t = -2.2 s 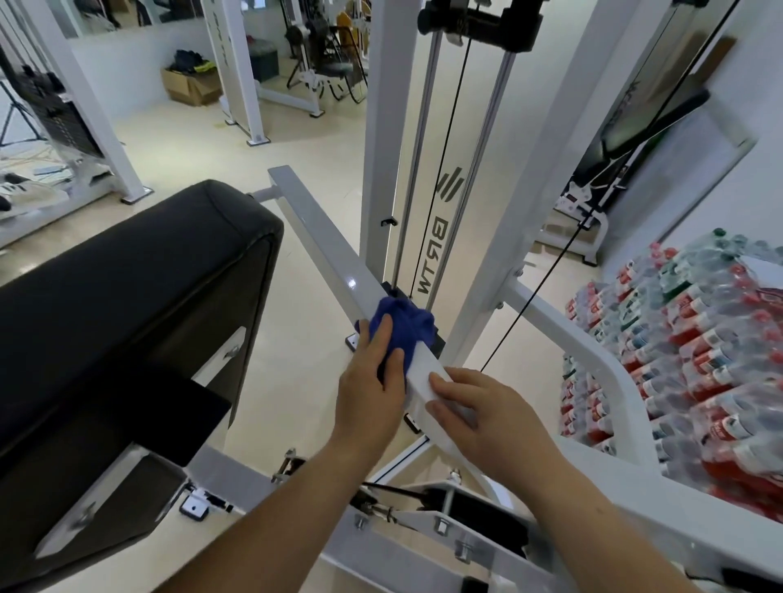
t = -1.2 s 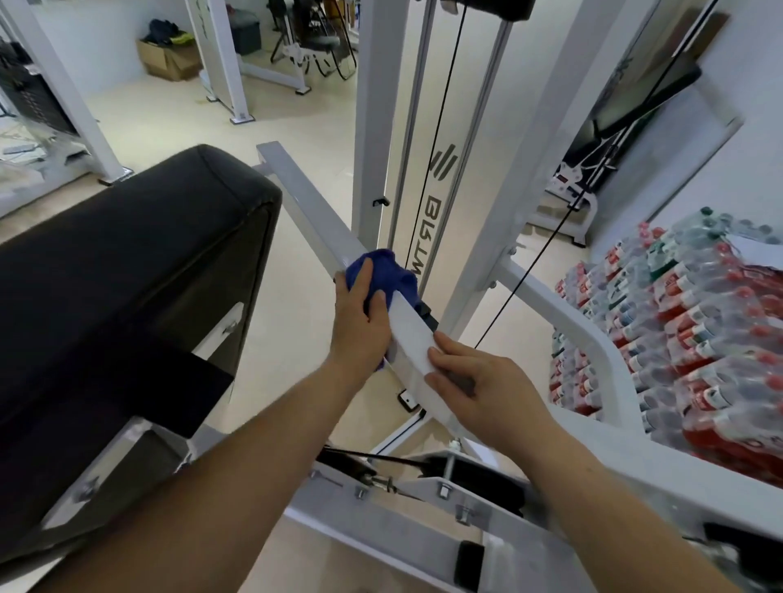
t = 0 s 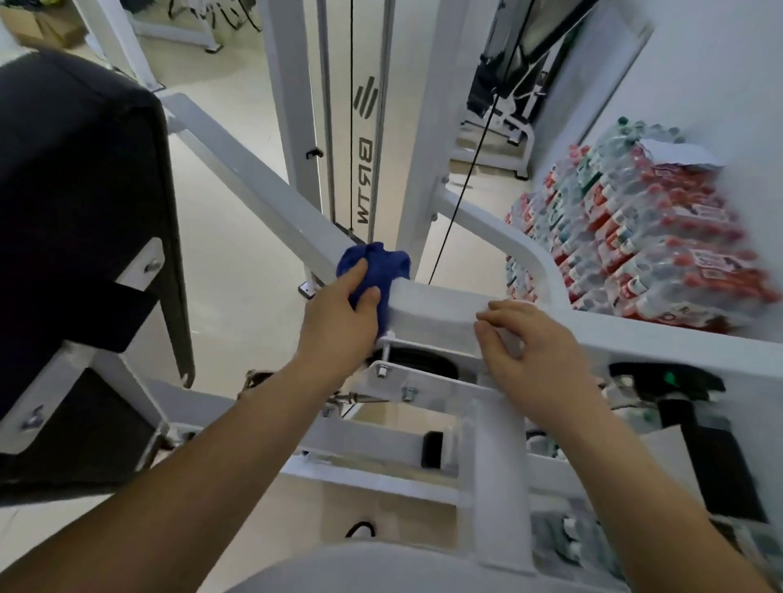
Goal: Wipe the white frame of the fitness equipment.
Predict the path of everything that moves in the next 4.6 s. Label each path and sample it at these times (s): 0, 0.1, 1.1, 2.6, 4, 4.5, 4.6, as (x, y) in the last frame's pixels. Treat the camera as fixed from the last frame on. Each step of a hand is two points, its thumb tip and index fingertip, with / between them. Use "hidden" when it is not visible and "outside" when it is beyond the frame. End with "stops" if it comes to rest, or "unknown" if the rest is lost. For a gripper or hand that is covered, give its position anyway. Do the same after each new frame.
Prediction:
blue cleaning cloth: (376, 271) (391, 279) (391, 422) (371, 433) (230, 414) (299, 435) (304, 410)
left hand: (369, 286)/(363, 255) (372, 290)/(372, 260) (353, 448)/(389, 422) (390, 471)/(418, 454) (230, 444)/(248, 415) (271, 452)/(294, 427) (277, 441)/(301, 418)
right hand: (480, 327)/(476, 318) (492, 336)/(486, 324) (465, 461)/(471, 410) (453, 460)/(490, 412) (353, 399)/(402, 357) (369, 418)/(397, 355) (369, 416)/(395, 354)

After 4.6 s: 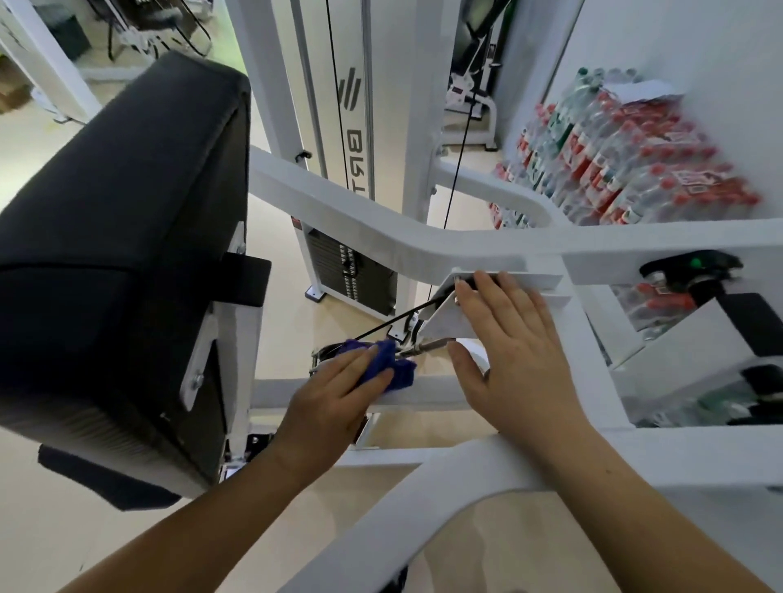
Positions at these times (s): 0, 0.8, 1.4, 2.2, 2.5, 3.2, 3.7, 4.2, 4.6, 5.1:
blue cleaning cloth: (383, 363) (355, 359) (359, 356) (416, 398) (529, 351) (516, 373) (513, 383) (511, 387) (544, 435) (509, 454)
left hand: (365, 396)/(383, 370) (357, 397)/(379, 362) (385, 386)/(398, 367) (416, 412)/(432, 395) (519, 361)/(521, 321) (516, 376)/(525, 360) (507, 375)/(517, 371) (504, 365)/(519, 353) (585, 463)/(579, 402) (515, 469)/(493, 410)
right hand: (458, 339)/(467, 282) (466, 339)/(468, 281) (468, 342)/(467, 281) (538, 333)/(526, 290) (605, 331)/(594, 306) (582, 326)/(565, 322) (581, 337)/(568, 321) (597, 328)/(596, 299) (610, 385)/(596, 363) (587, 401)/(579, 406)

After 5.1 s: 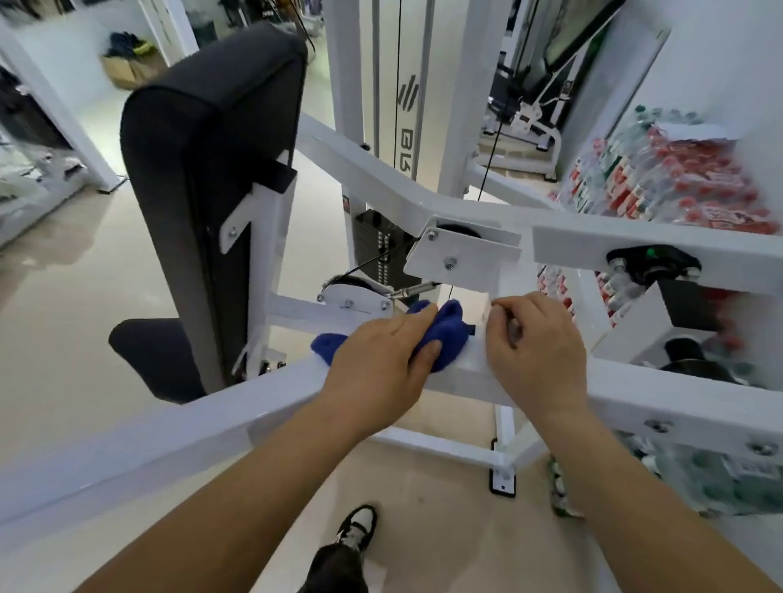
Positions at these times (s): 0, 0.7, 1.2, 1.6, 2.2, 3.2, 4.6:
blue cleaning cloth: (431, 335) (295, 372) (193, 415) (78, 455) outside (325, 376) (336, 373)
left hand: (430, 341)/(429, 305) (309, 383)/(304, 349) (210, 442)/(213, 398) (121, 477)/(139, 426) outside (355, 425)/(378, 378) (361, 404)/(359, 360)
right hand: (501, 312)/(497, 318) (483, 333)/(494, 323) (477, 338)/(482, 328) (212, 386)/(221, 379) (203, 414)/(203, 408) (459, 365)/(461, 356) (444, 367)/(458, 359)

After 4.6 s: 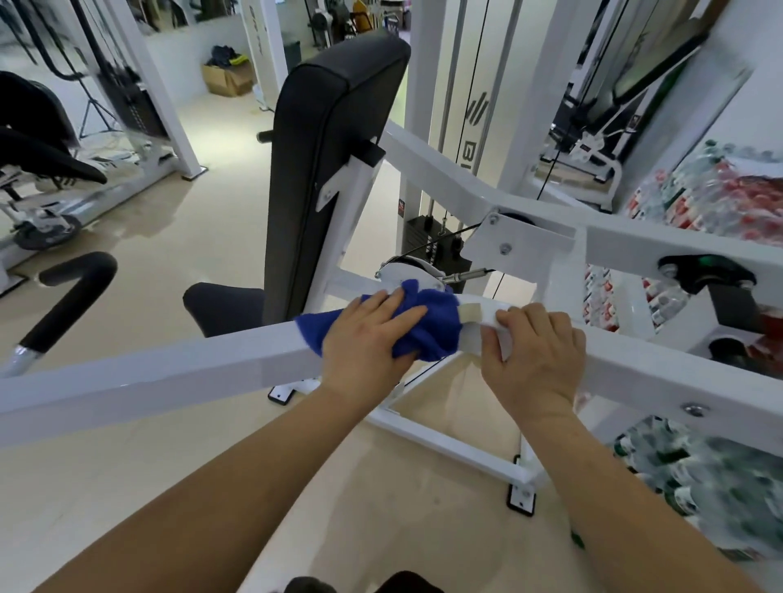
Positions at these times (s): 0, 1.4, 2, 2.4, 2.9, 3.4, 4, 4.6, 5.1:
blue cleaning cloth: (398, 320) (97, 378) outside outside outside (39, 398) (50, 380) (99, 371) (214, 356)
left hand: (416, 350)/(418, 313) outside/(23, 346) (16, 327)/(44, 313) (21, 320)/(69, 324) (32, 323)/(73, 322) (41, 325)/(75, 324) (32, 336)/(89, 318) (53, 344)/(96, 317) (167, 320)/(199, 303)
right hand: (494, 326)/(507, 324) (82, 366)/(136, 342) outside/(26, 367) outside/(39, 352) outside/(14, 357) (15, 414)/(65, 412) (28, 378)/(87, 384) (73, 369)/(141, 377) (198, 350)/(256, 362)

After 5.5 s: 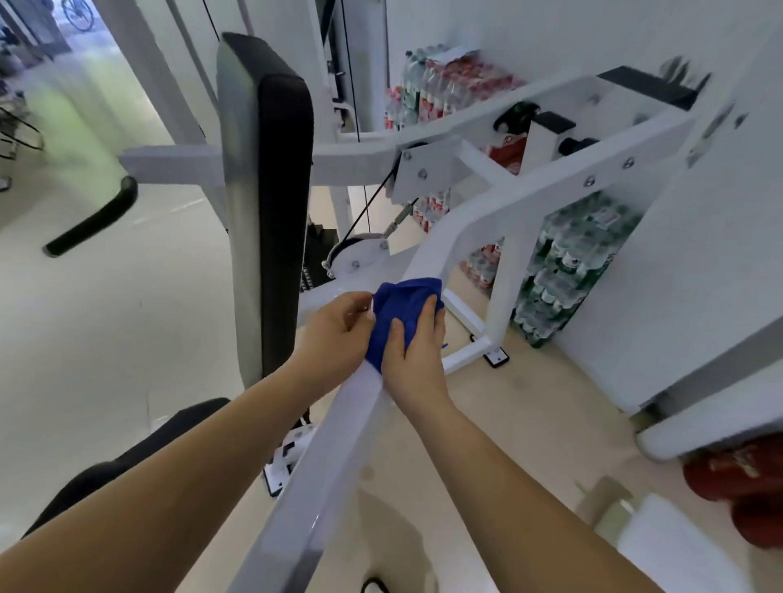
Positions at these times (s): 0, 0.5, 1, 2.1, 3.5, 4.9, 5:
blue cleaning cloth: (403, 312) (460, 224) (520, 184) (669, 122) (577, 293) (545, 208) (540, 220)
left hand: (369, 311)/(375, 293) (421, 231)/(428, 224) (477, 170)/(482, 164) (633, 115)/(637, 115) (565, 281)/(568, 280) (517, 224)/(518, 221) (515, 224)/(516, 221)
right hand: (395, 317)/(433, 290) (447, 227)/(479, 209) (514, 185)/(557, 179) (677, 115)/(694, 118) (575, 279)/(577, 277) (545, 198)/(551, 191) (541, 210)/(547, 204)

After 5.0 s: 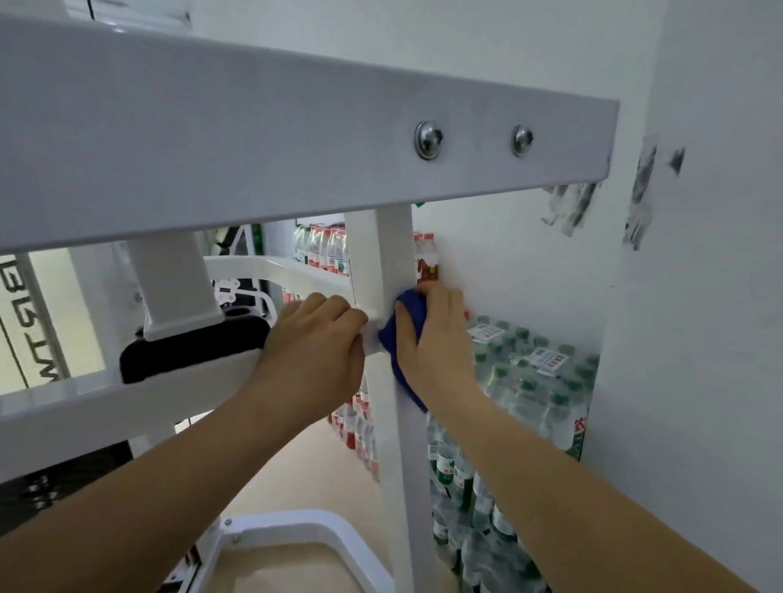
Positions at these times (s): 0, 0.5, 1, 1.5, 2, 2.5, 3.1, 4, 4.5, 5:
blue cleaning cloth: (405, 330) (411, 318) (411, 326) (409, 311) (411, 395) (413, 450) (420, 547) outside outside outside
left hand: (347, 337)/(353, 333) (340, 341)/(356, 330) (374, 325)/(367, 312) (351, 332)/(369, 310) (381, 422)/(401, 394) (372, 525)/(374, 496) outside/(381, 582) outside outside outside
right hand: (402, 308)/(412, 298) (399, 319)/(410, 297) (388, 354)/(410, 313) (394, 325)/(421, 283) (394, 406)/(428, 365) (403, 457)/(436, 421) (408, 545)/(439, 513) outside outside outside

